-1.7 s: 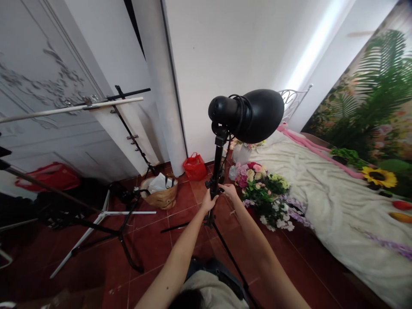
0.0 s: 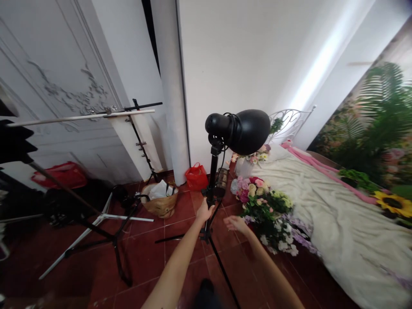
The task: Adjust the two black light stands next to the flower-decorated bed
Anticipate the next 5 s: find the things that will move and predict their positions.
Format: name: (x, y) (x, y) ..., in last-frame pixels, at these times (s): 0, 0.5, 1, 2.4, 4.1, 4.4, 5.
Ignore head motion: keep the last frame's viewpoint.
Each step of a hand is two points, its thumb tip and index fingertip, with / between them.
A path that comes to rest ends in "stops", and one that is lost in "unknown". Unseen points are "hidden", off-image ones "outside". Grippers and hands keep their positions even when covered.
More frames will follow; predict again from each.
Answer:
black light stand with dome reflector lamp: (212, 180) (214, 193) (214, 193) hidden hidden hidden hidden
left hand: (213, 205)/(209, 199) outside outside unknown
right hand: (227, 219)/(226, 221) outside outside unknown

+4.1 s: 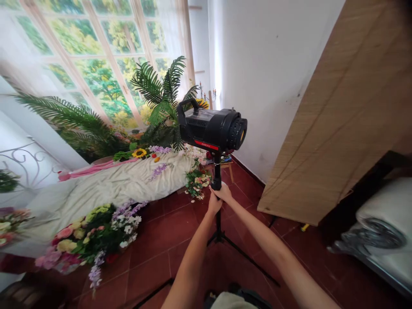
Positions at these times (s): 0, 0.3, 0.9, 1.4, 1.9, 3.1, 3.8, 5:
black light stand with red-labeled LED video light: (218, 179) (218, 167) (217, 157) (217, 165) (217, 165) (216, 164) (215, 166) (220, 190)
left hand: (223, 197)/(219, 188) (224, 195)/(219, 190) (224, 187)/(222, 188) (224, 187)/(223, 191) (223, 186)/(222, 191) (224, 187)/(223, 191) (225, 186)/(224, 190) outside
right hand: (212, 188)/(214, 188) (210, 174)/(211, 177) (208, 164)/(210, 170) (214, 178)/(216, 173) (227, 200)/(228, 196) (228, 197)/(232, 202) (228, 198)/(230, 201) unknown

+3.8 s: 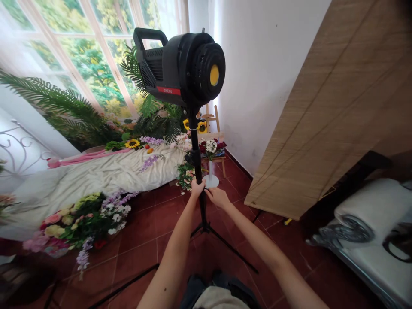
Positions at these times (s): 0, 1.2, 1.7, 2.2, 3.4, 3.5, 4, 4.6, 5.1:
black light stand with red-labeled LED video light: (196, 159) (200, 182) hidden hidden hidden hidden hidden hidden hidden
left hand: (206, 179)/(205, 184) outside unknown

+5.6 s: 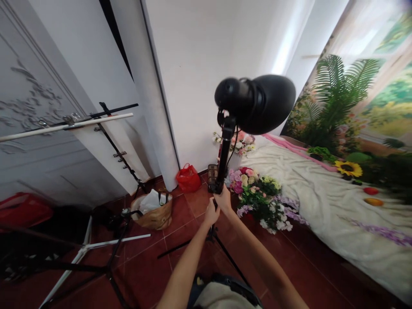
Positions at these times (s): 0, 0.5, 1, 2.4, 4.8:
black light stand with dome reflector lamp: (220, 179) (223, 159) (221, 161) (221, 160) (217, 161)
left hand: (220, 206)/(217, 199) (223, 196)/(221, 198) (223, 195)/(219, 197) (222, 196)/(219, 197) (225, 199)/(223, 198)
right hand: (215, 191)/(216, 184) (214, 166)/(217, 161) (225, 183)/(224, 176) (226, 196)/(224, 196) (219, 191)/(223, 199)

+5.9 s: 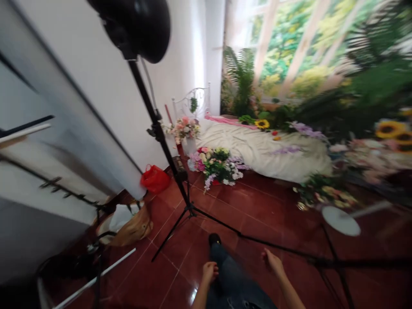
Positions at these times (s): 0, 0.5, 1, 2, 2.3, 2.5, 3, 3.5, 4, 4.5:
black light stand with red-labeled LED video light: (380, 264) (380, 264) (380, 264) outside outside outside outside outside outside outside
left hand: (217, 263)/(216, 264) (267, 291)/(261, 290) (332, 277)/(322, 276) unknown
right hand: (263, 248)/(263, 257) (330, 299)/(323, 305) outside outside outside outside outside outside outside outside

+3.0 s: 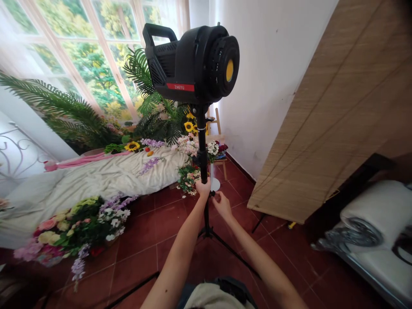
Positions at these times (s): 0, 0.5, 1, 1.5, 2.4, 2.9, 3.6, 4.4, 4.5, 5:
black light stand with red-labeled LED video light: (203, 158) (203, 159) (203, 155) (202, 149) (203, 175) stops
left hand: (209, 177)/(209, 183) (209, 178)/(208, 182) (209, 178)/(208, 183) (212, 187)/(209, 187) stops
right hand: (212, 197)/(213, 194) (214, 194)/(218, 187) (194, 157)/(200, 152) (193, 150)/(199, 145) (200, 182)/(202, 175) (215, 192)/(216, 190) (214, 195)/(211, 199) (213, 193)/(213, 196) (213, 193)/(213, 196) (215, 189)/(213, 202)

